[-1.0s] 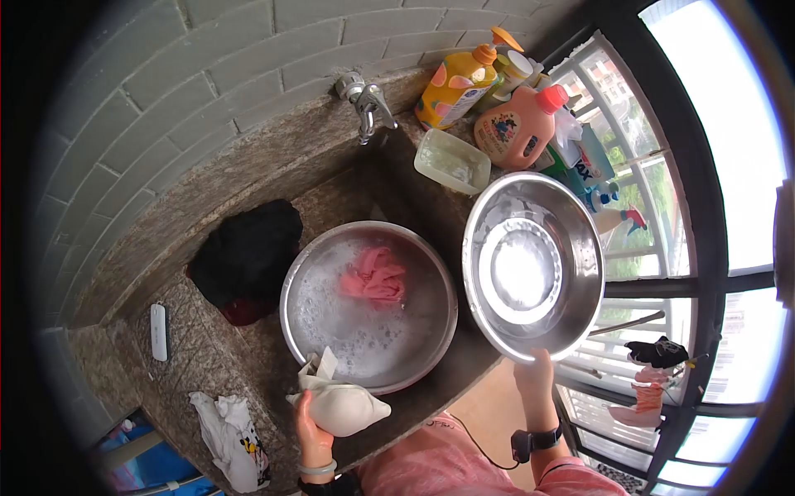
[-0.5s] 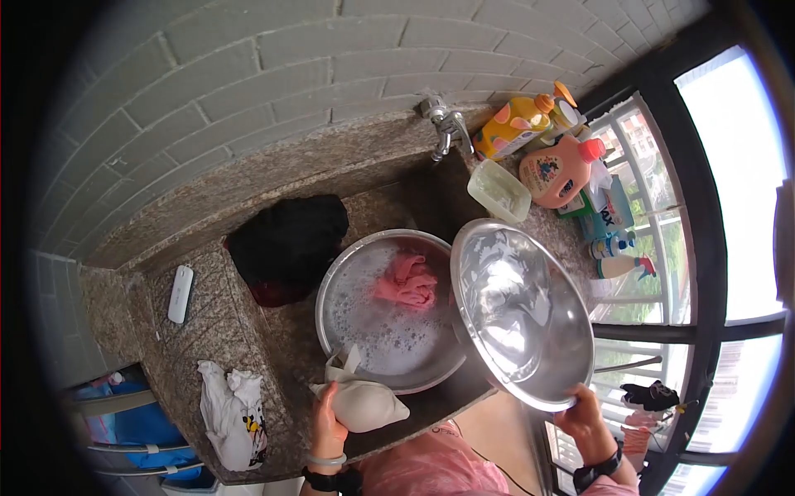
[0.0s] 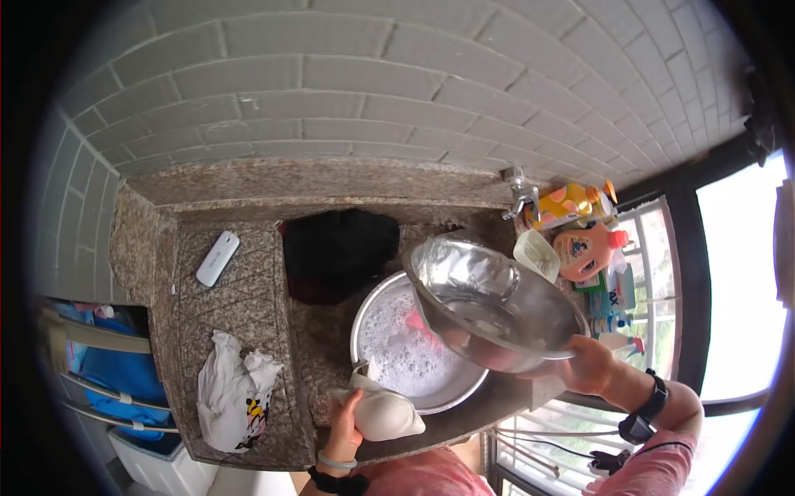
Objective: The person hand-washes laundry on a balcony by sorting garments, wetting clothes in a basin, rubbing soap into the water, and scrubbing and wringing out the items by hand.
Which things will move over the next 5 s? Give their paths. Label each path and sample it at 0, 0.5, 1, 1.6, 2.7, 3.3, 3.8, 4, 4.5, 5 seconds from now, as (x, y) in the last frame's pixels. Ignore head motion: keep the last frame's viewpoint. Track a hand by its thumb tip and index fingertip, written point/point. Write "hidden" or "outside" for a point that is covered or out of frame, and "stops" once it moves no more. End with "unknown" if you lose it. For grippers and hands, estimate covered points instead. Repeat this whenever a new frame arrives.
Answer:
empty steel basin: (493, 306) (448, 274) (451, 315) (485, 306) (566, 373) (573, 355) stops
cream garment: (383, 412) (379, 408) (398, 429) (392, 431) (446, 378) (418, 348) (402, 337) (417, 352) (407, 367) (382, 351)
left hand: (358, 389)/(359, 386) (358, 387)/(359, 384) (379, 399)/(385, 394) (380, 407)/(380, 398) (416, 356)/(423, 356) (395, 344)/(387, 339) (391, 343)/(380, 336) (393, 345)/(399, 339) (387, 354)/(397, 352) (384, 348)/(383, 350)
right hand: (565, 343)/(532, 355) (511, 290)/(490, 298) (509, 332)/(493, 332) (550, 357)/(541, 345) (552, 431)/(551, 425) (424, 351)/(429, 334) (404, 353)/(411, 337) (395, 378)/(403, 372) (403, 341)/(407, 348) (391, 363)/(395, 349)

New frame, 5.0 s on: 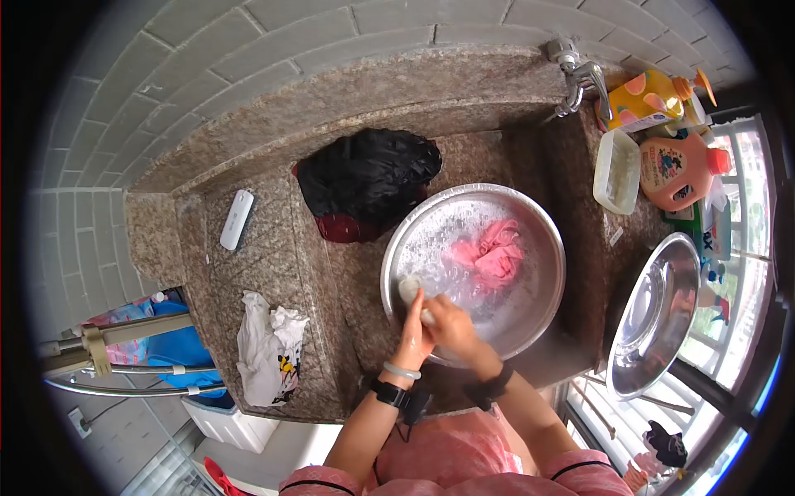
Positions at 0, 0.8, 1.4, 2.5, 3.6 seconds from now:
cream garment: (415, 299) (451, 315) (455, 344) (679, 354) (535, 366)
left hand: (421, 293)/(425, 292) (457, 326)/(465, 322) (464, 325)/(471, 321) (421, 338)/(419, 317) (273, 401)/(264, 399)
right hand: (429, 311)/(435, 293) (436, 359)/(451, 358) (452, 383)/(477, 390) (728, 375)/(733, 374) (402, 275)/(394, 268)

